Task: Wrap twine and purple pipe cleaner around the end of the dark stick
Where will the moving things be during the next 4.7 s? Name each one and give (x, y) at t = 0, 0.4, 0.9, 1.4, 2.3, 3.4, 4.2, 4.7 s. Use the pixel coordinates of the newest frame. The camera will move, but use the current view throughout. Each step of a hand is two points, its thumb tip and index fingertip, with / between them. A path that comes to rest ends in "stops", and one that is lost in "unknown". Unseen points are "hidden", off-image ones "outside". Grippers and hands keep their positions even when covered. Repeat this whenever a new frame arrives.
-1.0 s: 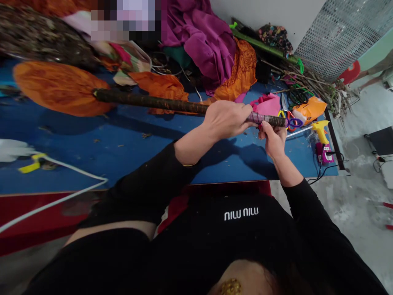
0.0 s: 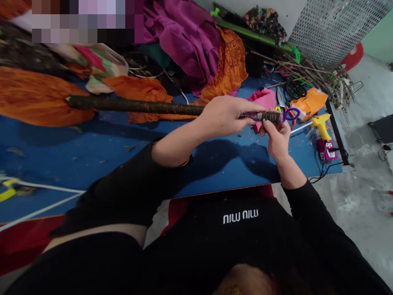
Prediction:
long dark stick with orange fabric head: (163, 107) (162, 109) (162, 108) (159, 108) (157, 102) stops
yellow hot glue gun: (322, 124) (322, 124) (322, 124) (322, 124) hidden (288, 140) stops
left hand: (253, 118)/(266, 112) (253, 118)/(266, 115) (256, 120)/(267, 115) (252, 119)/(255, 116) (252, 116)/(258, 111) stops
right hand: (263, 115)/(267, 120) (278, 112)/(271, 111) (265, 119)/(272, 108) (306, 114)/(306, 105) unknown

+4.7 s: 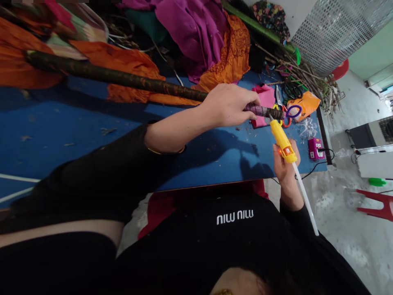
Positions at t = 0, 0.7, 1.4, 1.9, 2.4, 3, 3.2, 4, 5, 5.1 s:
yellow hot glue gun: (283, 142) (284, 140) (283, 142) (284, 141) (282, 143) (333, 136) (328, 134) (313, 125) stops
right hand: (273, 146)/(277, 146) (274, 143)/(278, 146) (275, 145)/(277, 148) (273, 143)/(278, 148) (274, 146)/(277, 149) (317, 139)/(311, 139) unknown

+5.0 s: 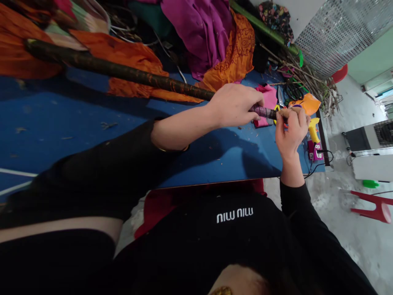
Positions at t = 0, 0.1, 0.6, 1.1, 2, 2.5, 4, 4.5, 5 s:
long dark stick with orange fabric head: (150, 79) (150, 80) (150, 79) (149, 79) (149, 78) (148, 75) (148, 73) (167, 84) (158, 89)
left hand: (258, 114)/(261, 110) (257, 114)/(261, 110) (257, 114)/(260, 109) (258, 113)/(260, 111) (262, 113)/(260, 113) (262, 107)/(264, 106) (261, 102)/(265, 97) (253, 114)/(256, 103) (213, 108)/(204, 102)
right hand: (278, 113)/(274, 115) (279, 114)/(275, 112) (278, 113)/(277, 114) (274, 117)/(273, 115) (269, 119)/(267, 119) (261, 136)/(260, 138) (275, 120)/(271, 130) (269, 102)/(265, 109) (270, 103)/(265, 102)

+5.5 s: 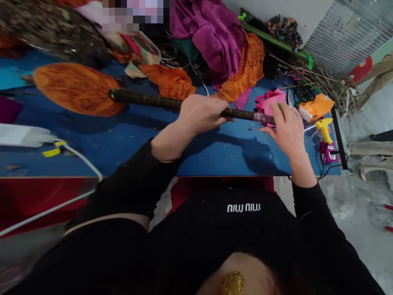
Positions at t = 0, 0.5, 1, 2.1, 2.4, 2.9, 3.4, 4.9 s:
long dark stick with orange fabric head: (178, 105) (153, 45) outside outside outside (147, 88) (171, 110) (178, 99)
left hand: (231, 118)/(222, 116) (190, 79)/(200, 94) outside/(194, 53) outside/(183, 26) unknown
right hand: (261, 125)/(268, 106) (260, 121)/(266, 122) (239, 121)/(239, 134) (246, 134)/(244, 131) (253, 137)/(254, 138) (252, 132)/(253, 124) (248, 129)/(249, 118) (264, 138)/(266, 104)

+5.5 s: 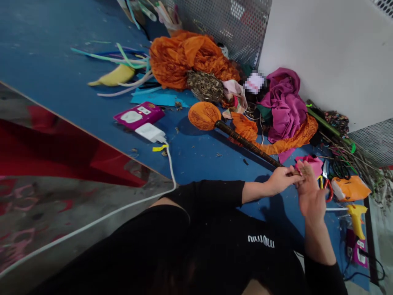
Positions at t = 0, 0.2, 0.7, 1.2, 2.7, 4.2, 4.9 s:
magenta cloth: (285, 105) (285, 105) (284, 108) (301, 94) (274, 145) stops
green stick with red fabric head: (329, 126) (329, 126) (329, 126) hidden (310, 102) (272, 134) (272, 134)
black cloth: hidden hidden hidden hidden (290, 128) (314, 124) (306, 125)
dark floral cloth: (336, 122) (336, 122) (336, 122) (336, 122) (336, 122) (336, 122) (337, 136)
left hand: (308, 177)/(300, 181) (308, 195)/(307, 183) (298, 213)/(299, 207) (296, 210)/(298, 205) (293, 211)/(294, 207) (281, 209)/(285, 207) (282, 211)/(286, 209)
right hand: (325, 185)/(304, 164) (311, 135)/(316, 127) (285, 100)/(289, 90) (315, 86)/(307, 86) (310, 105)/(308, 98) (304, 136)/(298, 132) (310, 132)/(313, 123)

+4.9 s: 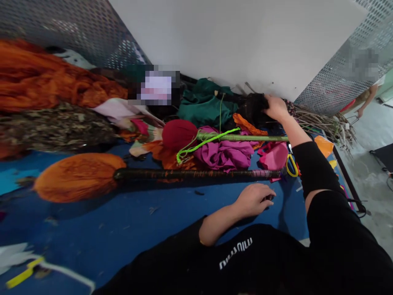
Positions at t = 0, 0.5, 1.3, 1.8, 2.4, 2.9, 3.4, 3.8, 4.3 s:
black cloth: (253, 108) (250, 124) stops
dark floral cloth: (286, 107) (276, 122) stops
short black stick with bare tip: hidden (265, 106) (248, 77) (247, 105) (236, 127) stops
ball of green twine: hidden hidden hidden hidden hidden hidden hidden (241, 89) (276, 69)
left hand: (271, 204)/(274, 200) (270, 204)/(273, 199) (271, 207)/(274, 201) (272, 207)/(274, 201) (272, 207)/(274, 201) (273, 206)/(275, 200) (276, 204)/(278, 198) (278, 202)/(279, 197) (277, 198)/(279, 194)
right hand: (264, 112)/(263, 100) (264, 139)/(256, 129) (264, 100)/(261, 95) (267, 114)/(261, 108) (240, 114)/(238, 108) (245, 113)/(252, 119) (227, 113)/(225, 107) (238, 99)/(235, 91) (279, 60)/(266, 71)

